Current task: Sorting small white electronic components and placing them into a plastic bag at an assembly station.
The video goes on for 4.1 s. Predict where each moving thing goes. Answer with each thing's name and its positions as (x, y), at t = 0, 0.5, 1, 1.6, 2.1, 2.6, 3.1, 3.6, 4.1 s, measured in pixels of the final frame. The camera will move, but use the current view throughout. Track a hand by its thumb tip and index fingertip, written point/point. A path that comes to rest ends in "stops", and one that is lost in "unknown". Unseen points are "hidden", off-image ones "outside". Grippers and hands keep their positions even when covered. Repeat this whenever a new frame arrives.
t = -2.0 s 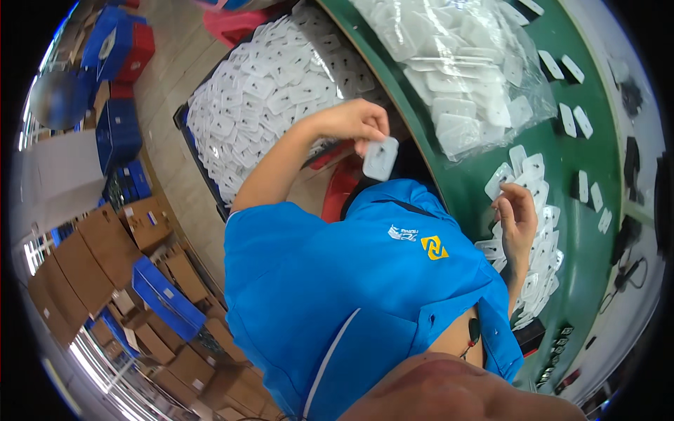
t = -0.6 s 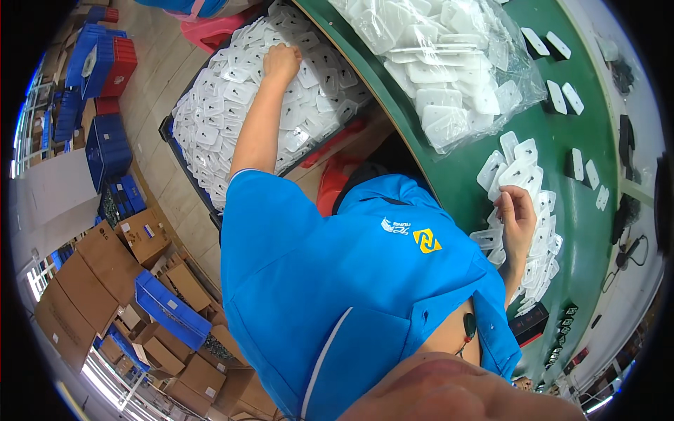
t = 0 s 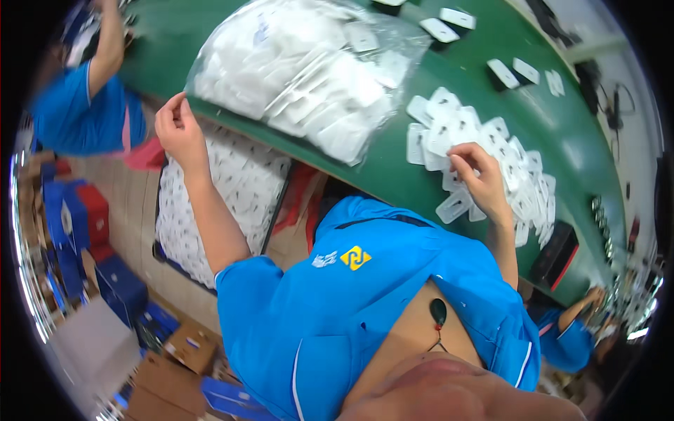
black electronic housing: hidden (602, 208) (602, 208) (593, 198) (591, 165) (564, 146) (559, 101) (537, 69) (554, 91)
left hand: (187, 106)/(186, 96) (469, 74)/(483, 70) (448, 62)/(454, 60) (418, 53)/(423, 53) (417, 49)/(423, 50) (429, 51)/(435, 52) (436, 61)/(442, 59) (439, 64)/(446, 62) (440, 65)/(448, 64)
right hand: (454, 162)/(451, 158) (528, 201)/(526, 196) (573, 229)/(573, 226) (590, 196)/(594, 203) (586, 161)/(594, 163) (560, 147)/(567, 142) (557, 108)/(562, 107) (538, 76)/(542, 73) (552, 98)/(556, 90)

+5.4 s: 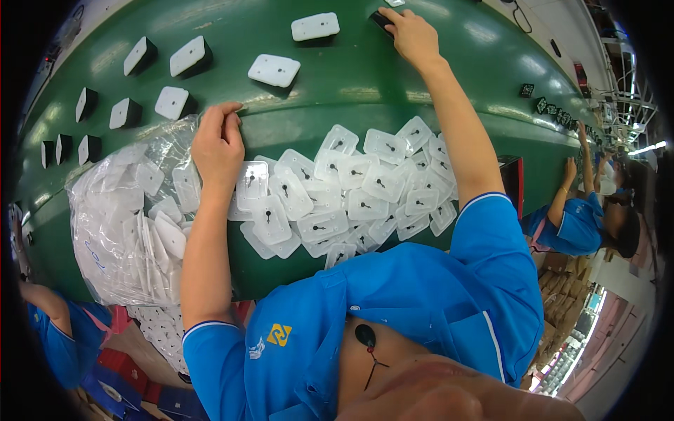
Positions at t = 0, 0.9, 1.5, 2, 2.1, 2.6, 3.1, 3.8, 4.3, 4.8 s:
black electronic housing: (381, 20) (387, 26) (382, 21) (389, 15) (378, 25) (355, 48) (339, 47) stops
white plastic cover: hidden hidden hidden (386, 10) (376, 18) (355, 39) (339, 35) stops
black electronic housing: (526, 91) (526, 91) (526, 91) (526, 91) (526, 91) (526, 91) (526, 91) (501, 62) (444, 41) (426, 37)
left hand: (233, 123)/(240, 111) (232, 123)/(241, 111) (232, 122)/(239, 111) (233, 121)/(239, 110) (233, 122)/(240, 111) (232, 122)/(239, 112) (219, 122)/(226, 112) (211, 125)/(218, 116) (220, 124)/(227, 115) (229, 117)/(235, 106)
right hand: (388, 29)/(384, 14) (392, 25)/(389, 15) (377, 23)/(378, 8) (380, 16)/(386, 4) (374, 22)/(378, 11) (349, 35)/(355, 33) (455, 25)/(467, 25) (499, 65)/(499, 61) (448, 52)/(442, 26) (431, 40)/(436, 29)

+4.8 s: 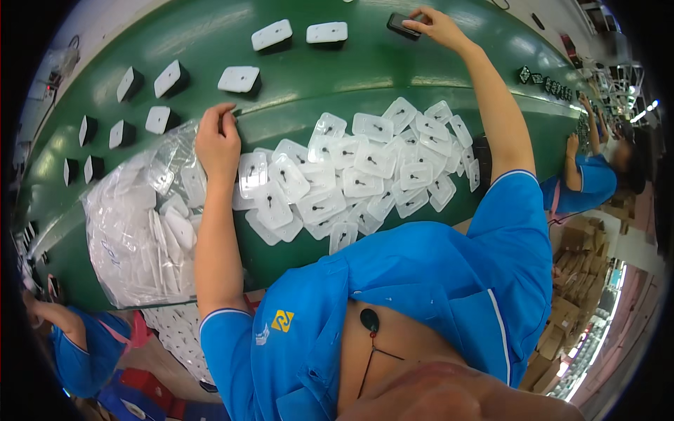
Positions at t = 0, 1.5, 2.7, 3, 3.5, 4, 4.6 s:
black electronic housing: (403, 25) outside (360, 8) (373, 71) (302, 178) (297, 167) (386, 60)
white plastic cover: hidden hidden (358, 3) (364, 78) (295, 216) (294, 189) (383, 51)
left hand: (229, 118)/(233, 108) (231, 121)/(236, 112) (231, 122)/(235, 112) (241, 117)/(241, 105) (312, 167)/(312, 134) (304, 148)/(311, 132) (297, 138)/(289, 110)
right hand: (408, 28)/(412, 17) outside (368, 8)/(375, 1) (377, 70)/(372, 49) (323, 172)/(317, 132) (324, 140)/(319, 112) (394, 37)/(397, 36)

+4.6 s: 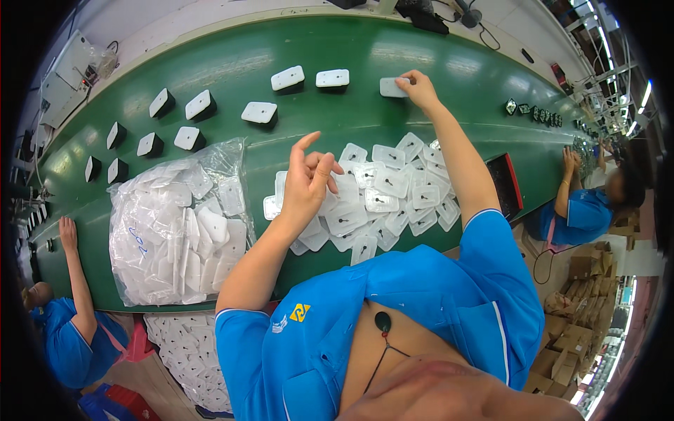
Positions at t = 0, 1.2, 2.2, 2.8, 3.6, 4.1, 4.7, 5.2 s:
black electronic housing: (396, 94) (382, 108) stops
white plastic cover: (394, 87) (382, 107) stops
left hand: (327, 157)/(320, 136) (390, 285)/(434, 280) outside/(396, 420) (422, 420)/(396, 416) (409, 355)/(395, 344) outside/(393, 408) outside/(396, 403) outside
right hand: (399, 82)/(401, 81) (505, 185)/(505, 184) unknown

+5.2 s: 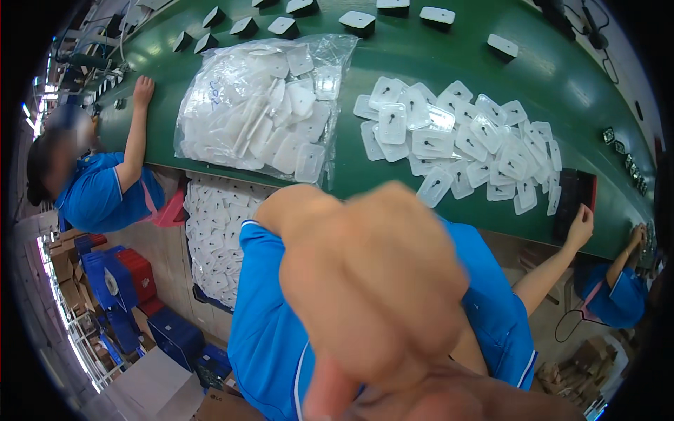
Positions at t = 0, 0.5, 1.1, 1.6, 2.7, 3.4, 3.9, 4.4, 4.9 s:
white plastic cover: hidden hidden hidden hidden (317, 79) (455, 134) (446, 135) stops
left hand: (384, 404)/(381, 357) (446, 306)/(436, 305) (372, 93)/(387, 98) (290, 84)/(285, 69) (298, 80)/(305, 75) (439, 148)/(459, 141) (436, 146)/(446, 142) (438, 143)/(441, 122) (434, 148)/(432, 131)
right hand: (582, 207)/(582, 207) (581, 202)/(581, 200) (582, 208)/(582, 207) (573, 205)/(574, 207) (578, 185)/(579, 180) (464, 153)/(466, 128) (459, 153)/(458, 143) (460, 146)/(464, 147) (448, 152)/(453, 153)

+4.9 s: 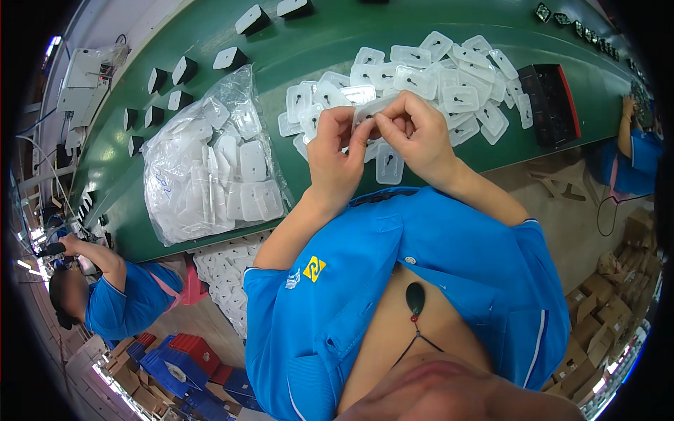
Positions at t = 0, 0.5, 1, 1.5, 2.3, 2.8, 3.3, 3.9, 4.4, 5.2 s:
white plastic cover: (374, 109) (378, 122) (380, 126) (381, 131) hidden hidden hidden hidden hidden hidden
white plastic cover: hidden hidden hidden hidden hidden hidden hidden (208, 105) (187, 115) (389, 92)
left hand: (364, 129)/(353, 114) (373, 136)/(361, 123) (370, 136)/(359, 123) (372, 137)/(363, 124) (359, 139)/(356, 117) (224, 137)/(221, 126) (217, 122)/(209, 106) (212, 109)/(207, 97) (185, 128)/(172, 117) (377, 104)/(384, 88)
right hand: (380, 124)/(386, 123) (389, 128)/(398, 118) (385, 134)/(391, 125) (386, 136)/(392, 127) (510, 76)/(511, 68) (552, 94)/(556, 95) (540, 102)/(541, 106) (547, 97)/(549, 100) (558, 99)/(558, 102) (398, 97)/(397, 95)

